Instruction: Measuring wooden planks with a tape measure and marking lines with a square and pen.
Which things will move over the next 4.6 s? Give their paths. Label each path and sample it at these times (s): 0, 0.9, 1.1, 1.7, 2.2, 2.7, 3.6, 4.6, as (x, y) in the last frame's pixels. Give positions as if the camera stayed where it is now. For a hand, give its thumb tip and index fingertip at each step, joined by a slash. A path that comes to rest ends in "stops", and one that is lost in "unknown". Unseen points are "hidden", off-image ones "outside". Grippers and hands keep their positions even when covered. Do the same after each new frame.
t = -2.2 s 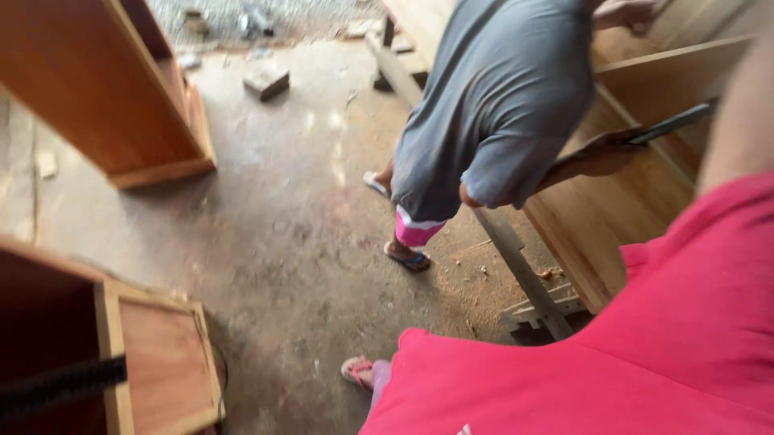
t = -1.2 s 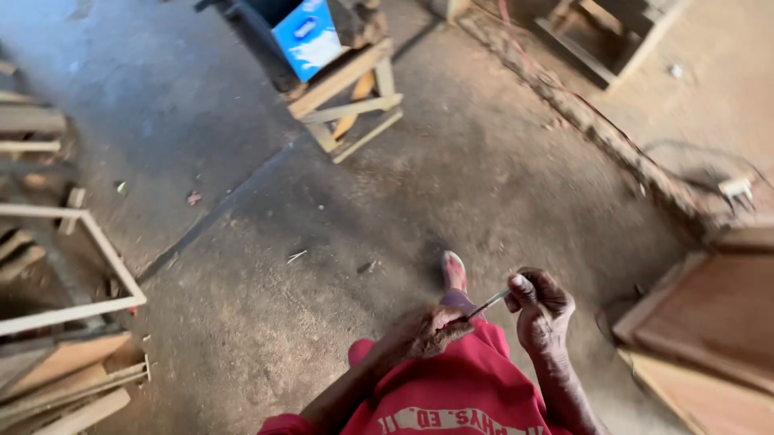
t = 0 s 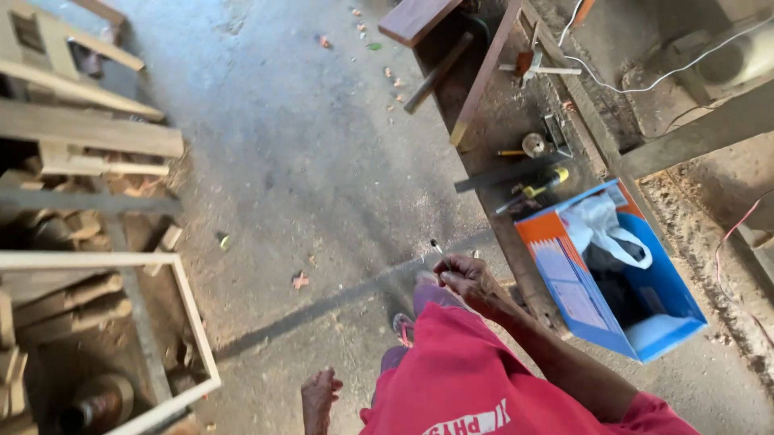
green pen: (439, 251) outside outside outside outside outside outside outside
left hand: (332, 372)/(337, 381) (233, 94)/(238, 107) outside outside outside outside outside outside
right hand: (443, 278)/(438, 278) outside outside outside outside outside outside outside

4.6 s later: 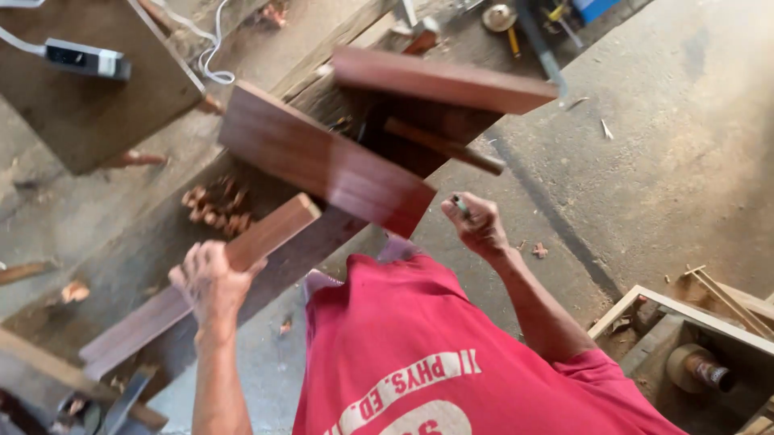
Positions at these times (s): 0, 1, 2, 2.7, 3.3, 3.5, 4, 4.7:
green pen: (462, 207) hidden (444, 250) (464, 285) (379, 276) (358, 237) (332, 241) (334, 222)
pair of reddish wooden planks: (203, 285) (180, 300) (224, 270) (181, 252) (200, 258) (200, 258) (200, 258) (206, 259)
metal try square: (535, 36) hidden (398, 167) (391, 196) (334, 275) (281, 293) (264, 220) (287, 199)
left hand: (264, 263)/(220, 245) (247, 274)/(186, 246) (210, 309)/(195, 281) (186, 304)/(164, 279) (260, 305)/(249, 288) (272, 302)/(265, 301) (285, 282)/(288, 287) (287, 263)/(299, 226)
right hand: (449, 198)/(454, 206) (538, 51)/(531, 78) (415, 261)/(412, 267) (441, 296)/(437, 302) (372, 302)/(377, 313) (352, 250)/(347, 273) (315, 246)/(310, 249) (314, 234)/(311, 227)

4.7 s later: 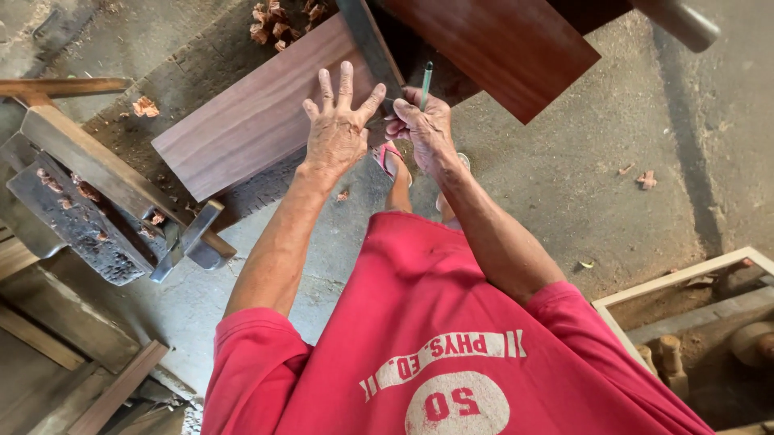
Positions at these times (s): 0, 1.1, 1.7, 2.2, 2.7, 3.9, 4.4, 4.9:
green pen: (424, 92) (421, 82) (419, 79) (419, 78) (468, 57) outside outside outside
pair of reddish wooden planks: (276, 109) (272, 113) (270, 110) (271, 111) (274, 117) (275, 92) (292, 137) (196, 77)
metal try square: (373, 51) (373, 54) (370, 48) (370, 50) (410, 35) outside outside outside
left hand: (361, 130)/(383, 88) (370, 130)/(381, 89) (369, 129)/(380, 88) (369, 128)/(380, 88) (221, 169)/(167, 164) (258, 112)/(216, 88) (283, 134)/(285, 124) (220, 83)/(191, 64)
right hand: (398, 101)/(395, 93) (397, 95)/(393, 89) (395, 92)/(389, 90) (394, 92)/(390, 91) (440, 71)/(437, 72) outside outside (753, 27)/(739, 39)

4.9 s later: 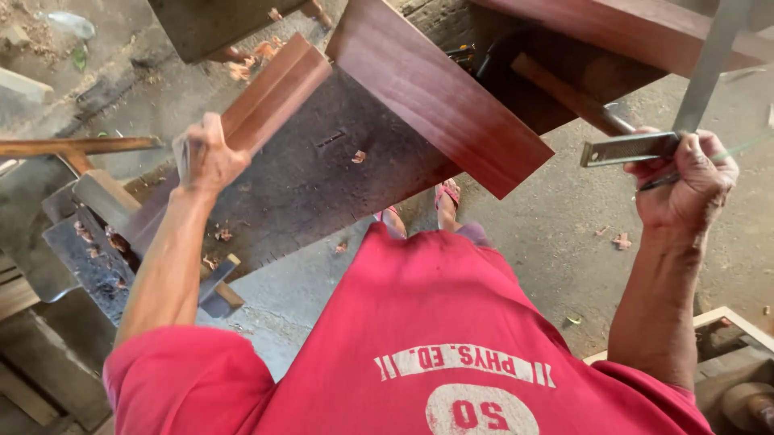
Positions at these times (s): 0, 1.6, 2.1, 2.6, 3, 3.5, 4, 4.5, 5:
green pen: (714, 160) (631, 151) (509, 144) (450, 147) (428, 143) (433, 136) (434, 134) (437, 132) (419, 126)
pair of reddish wooden planks: (224, 139) (256, 177) (256, 177) (256, 177) (256, 177) (294, 177) stops
metal try square: (704, 79) (567, 86) (423, 103) (370, 101) (353, 90) (374, 78) (375, 79) (380, 78) (374, 79)
left hand: (245, 146)/(223, 130) (332, 200)/(304, 155) unknown
right hand: (693, 137)/(684, 145) (591, 148)/(583, 141) (475, 162)/(466, 162) (421, 157)/(415, 157) (403, 148)/(396, 153) (407, 141)/(399, 142) (409, 139)/(400, 143) (415, 140)/(411, 146) (408, 143)/(408, 145)

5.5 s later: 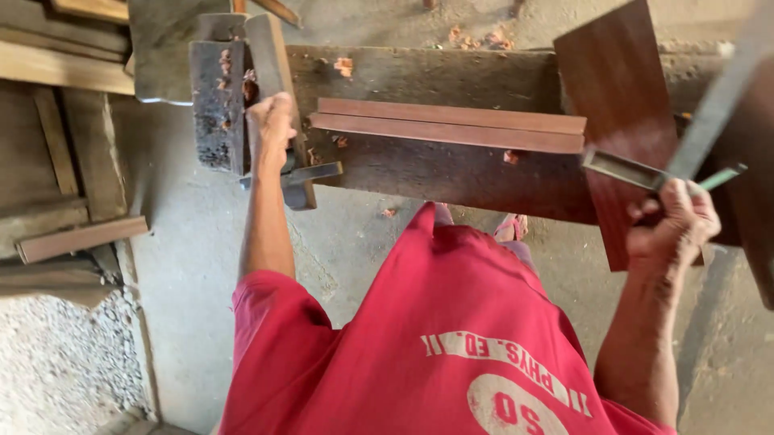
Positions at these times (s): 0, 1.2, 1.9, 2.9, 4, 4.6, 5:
green pen: (714, 181) (689, 162) (589, 155) (642, 209) (612, 174) (606, 173) (595, 199)
pair of reddish wooden planks: (447, 126) (447, 126) (452, 126) (446, 124) (435, 124) (435, 125) (428, 126)
metal try square: (708, 121) (688, 123) (579, 93) (572, 101) (568, 105) stops
left hand: (288, 95)/(295, 101) (351, 98)/(330, 74) (506, 173)/(549, 144) (514, 172)/(552, 145) (510, 169)/(548, 145) stops
right hand: (666, 184)/(672, 184) (646, 163)/(641, 166) (562, 157)/(558, 160) (653, 203)/(620, 202) (600, 175)/(609, 163) (594, 171)/(602, 159) (588, 189)/(585, 186)

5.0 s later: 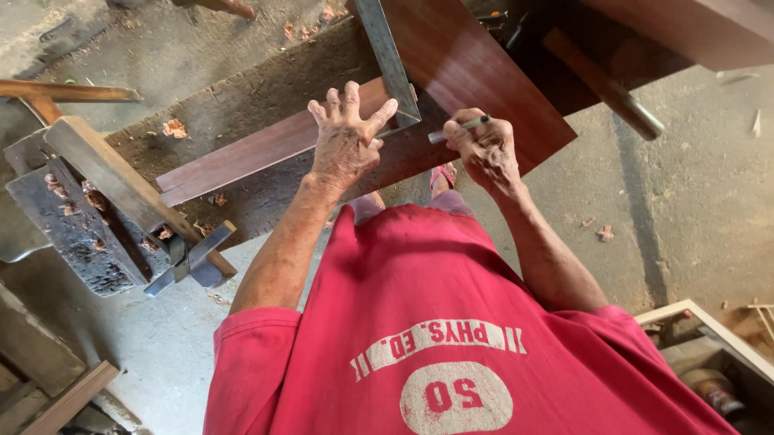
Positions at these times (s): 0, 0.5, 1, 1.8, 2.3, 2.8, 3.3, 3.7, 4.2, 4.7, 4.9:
green pen: (460, 128) (463, 105) (397, 174) (546, 110) (504, 109) (447, 95) (431, 92) (430, 90) (430, 88) (432, 88) (460, 99)
metal try square: (387, 58) (419, 57) (339, 99) (288, 111) (290, 109) (292, 110) (292, 110) (290, 111) (293, 110) stops
left hand: (376, 138)/(395, 102) (384, 141)/(359, 84) (335, 96)/(339, 81) (310, 122)/(308, 89) (311, 118)/(309, 86) stops
right hand: (449, 123)/(446, 121) (446, 116)/(439, 119) (398, 185)/(393, 170) (566, 90)/(515, 104) (475, 104)/(476, 91) (417, 86)/(424, 78) (406, 84)/(412, 80) (405, 85)/(411, 81) (405, 82)/(411, 80) (407, 82)/(411, 80) (416, 101)/(417, 100)

